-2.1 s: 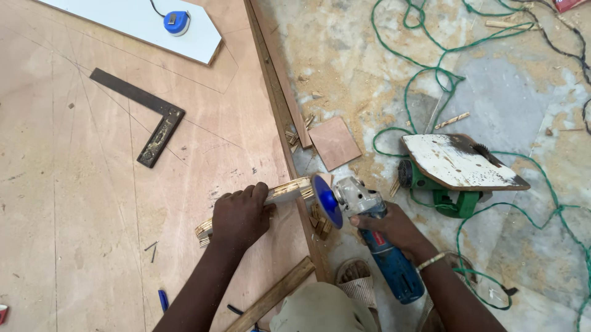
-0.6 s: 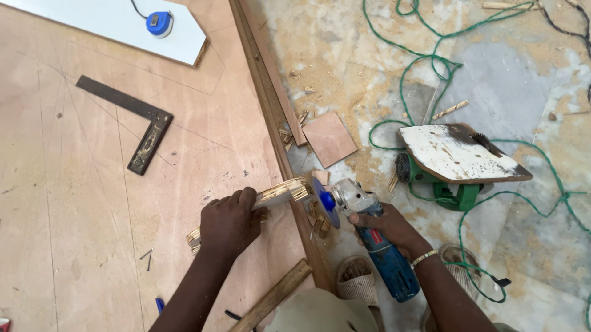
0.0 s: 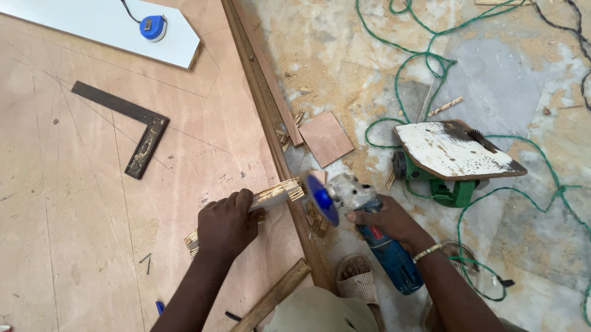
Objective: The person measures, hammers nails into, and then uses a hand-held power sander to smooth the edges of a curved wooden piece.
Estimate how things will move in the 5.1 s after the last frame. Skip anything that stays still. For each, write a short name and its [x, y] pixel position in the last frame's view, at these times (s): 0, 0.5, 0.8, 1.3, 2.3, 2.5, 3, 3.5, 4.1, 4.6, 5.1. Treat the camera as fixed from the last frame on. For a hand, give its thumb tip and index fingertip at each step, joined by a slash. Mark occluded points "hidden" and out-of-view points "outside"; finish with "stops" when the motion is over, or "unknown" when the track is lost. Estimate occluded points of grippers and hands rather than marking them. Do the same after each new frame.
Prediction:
blue hand-held power sander: [368, 226] [372, 222] [364, 230] [362, 225] [360, 223] [363, 229] [366, 231] [364, 229] [364, 223] [360, 216] [350, 221]
left hand: [260, 213]/[247, 203] [258, 212]/[246, 202] [259, 212]/[246, 202] [257, 211]/[245, 201] [258, 209]/[244, 202] [259, 210]/[246, 203] [258, 211]/[245, 203] [255, 210]/[243, 202] [257, 210]/[243, 202] [258, 211]/[245, 204] [257, 210]/[247, 189]
right hand: [351, 216]/[356, 214] [353, 216]/[359, 216] [344, 219]/[349, 220] [343, 215]/[349, 216] [342, 213]/[345, 215] [342, 214]/[348, 217] [344, 218]/[349, 218] [342, 217]/[348, 216] [341, 215]/[348, 212] [335, 221]/[340, 194] [319, 229]/[332, 195]

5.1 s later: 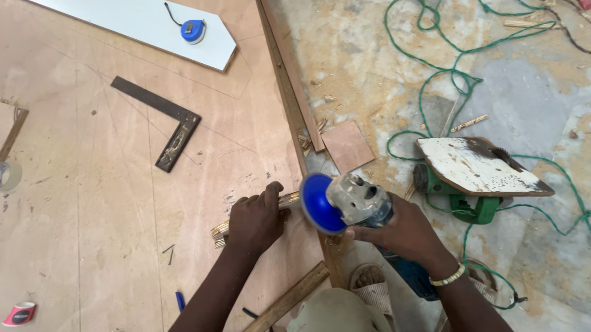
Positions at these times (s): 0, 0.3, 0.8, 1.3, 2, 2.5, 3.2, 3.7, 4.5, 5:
curved plywood piece with small blocks: [275, 206] [278, 204] [280, 209] [275, 213] [278, 209] [261, 218] [256, 201] [228, 243] [258, 216] [257, 216]
blue hand-held power sander: [380, 229] [388, 227] [395, 242] [382, 239] [394, 231] [339, 242] [416, 225] [449, 243] [471, 273] [463, 266]
left hand: [286, 212]/[278, 191] [287, 214]/[277, 188] [261, 225]/[252, 218] [255, 230]/[245, 222] [256, 229]/[246, 222] [251, 234]/[240, 227] [236, 234]/[213, 225] [223, 238]/[189, 216] [292, 205]/[277, 162] [271, 247]/[273, 215]
right hand: [350, 233]/[361, 202] [356, 226]/[369, 200] [358, 242]/[382, 211] [340, 241]/[371, 204] [354, 231]/[398, 198] [303, 255]/[348, 206] [398, 215]/[404, 202] [452, 236]/[433, 232] [471, 258]/[456, 246] [478, 247]/[447, 244]

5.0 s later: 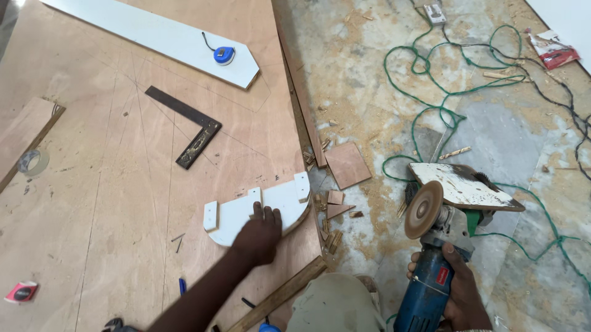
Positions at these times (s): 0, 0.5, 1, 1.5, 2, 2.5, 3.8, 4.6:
curved plywood piece with small blocks: [259, 212] [266, 203] stops
blue hand-held power sander: [437, 263] [385, 245] [362, 225] [359, 225] [362, 223] [362, 223] [356, 235] [364, 242]
left hand: [269, 242]/[273, 213] [274, 212]/[267, 201] [275, 209]/[264, 202] [275, 209]/[264, 202] [273, 209]/[262, 202] [274, 211]/[265, 203] stops
right hand: [447, 244]/[424, 245] [373, 230]/[376, 230] [343, 214]/[348, 219] [340, 215]/[346, 215] [343, 216]/[351, 217] [342, 219]/[345, 211] [339, 222]/[343, 220] [348, 232]/[354, 233]

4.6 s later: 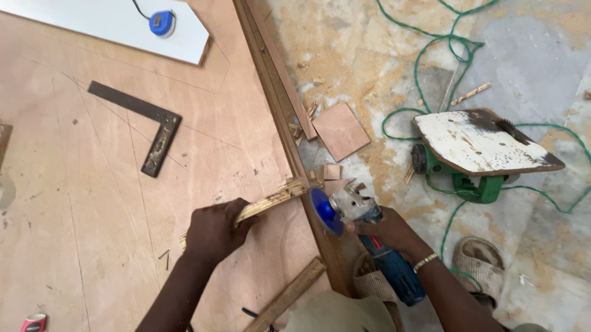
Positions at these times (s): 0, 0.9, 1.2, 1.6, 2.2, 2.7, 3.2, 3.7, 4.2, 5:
blue hand-held power sander: [371, 239] [355, 223] [353, 220] [372, 229] [363, 230] [368, 233] [365, 227] [361, 220] [358, 221] [363, 230]
right hand: [351, 231]/[359, 226] [333, 216]/[338, 211] [334, 213]/[338, 211] [351, 216]/[356, 216] [343, 219]/[350, 216] [345, 221]/[353, 219] [342, 219]/[350, 211] [336, 212]/[346, 210] [335, 215]/[350, 216] [341, 225]/[346, 216]

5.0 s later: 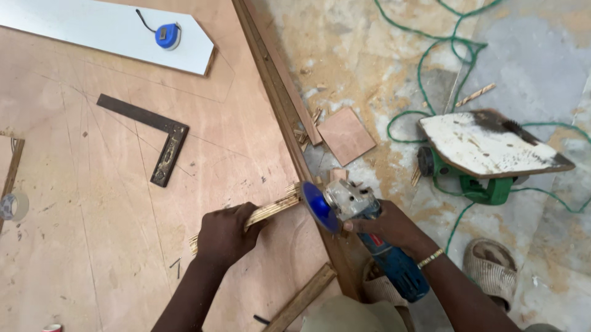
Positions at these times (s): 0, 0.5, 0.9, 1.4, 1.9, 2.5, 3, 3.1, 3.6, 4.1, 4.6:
right hand: [348, 228]/[353, 219] [351, 220]/[360, 215] [347, 224]/[353, 218] [349, 226]/[357, 223] [347, 220]/[353, 222] [352, 221]/[356, 221] [348, 214]/[354, 216] [344, 221]/[348, 216] [346, 228]/[353, 216] [344, 225]/[363, 202] [348, 229]/[361, 215]

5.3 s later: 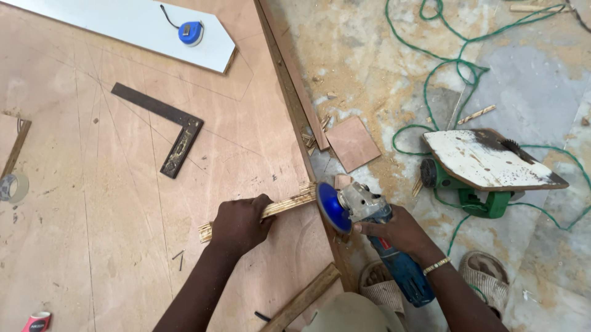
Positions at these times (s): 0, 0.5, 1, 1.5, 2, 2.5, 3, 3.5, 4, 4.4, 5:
curved plywood piece with small blocks: [264, 211] [258, 214] [275, 213] [281, 207] [296, 197] [295, 201] [300, 197] [252, 180] [281, 197] [277, 184] [276, 171]
blue hand-held power sander: [380, 236] [394, 235] [352, 233] [367, 240] [409, 222] [407, 226] [414, 220] [432, 237] [444, 245] [450, 246] [476, 240]
left hand: [274, 218]/[266, 210] [265, 231]/[253, 192] [276, 221]/[265, 215] [276, 222]/[266, 213] [277, 216]/[267, 210] [279, 215]/[269, 209] [280, 217]/[271, 207] [272, 200]/[240, 198] [284, 206]/[251, 208] [286, 174]/[241, 162] [252, 188]/[233, 177]
right hand: [359, 229]/[366, 223] [369, 224]/[377, 220] [321, 253]/[358, 207] [329, 246]/[360, 204] [375, 213]/[391, 192] [368, 223]/[387, 196] [387, 210]/[400, 197] [424, 211]/[415, 218] [454, 221]/[428, 218] [480, 238]/[440, 221] [520, 241]/[465, 217]

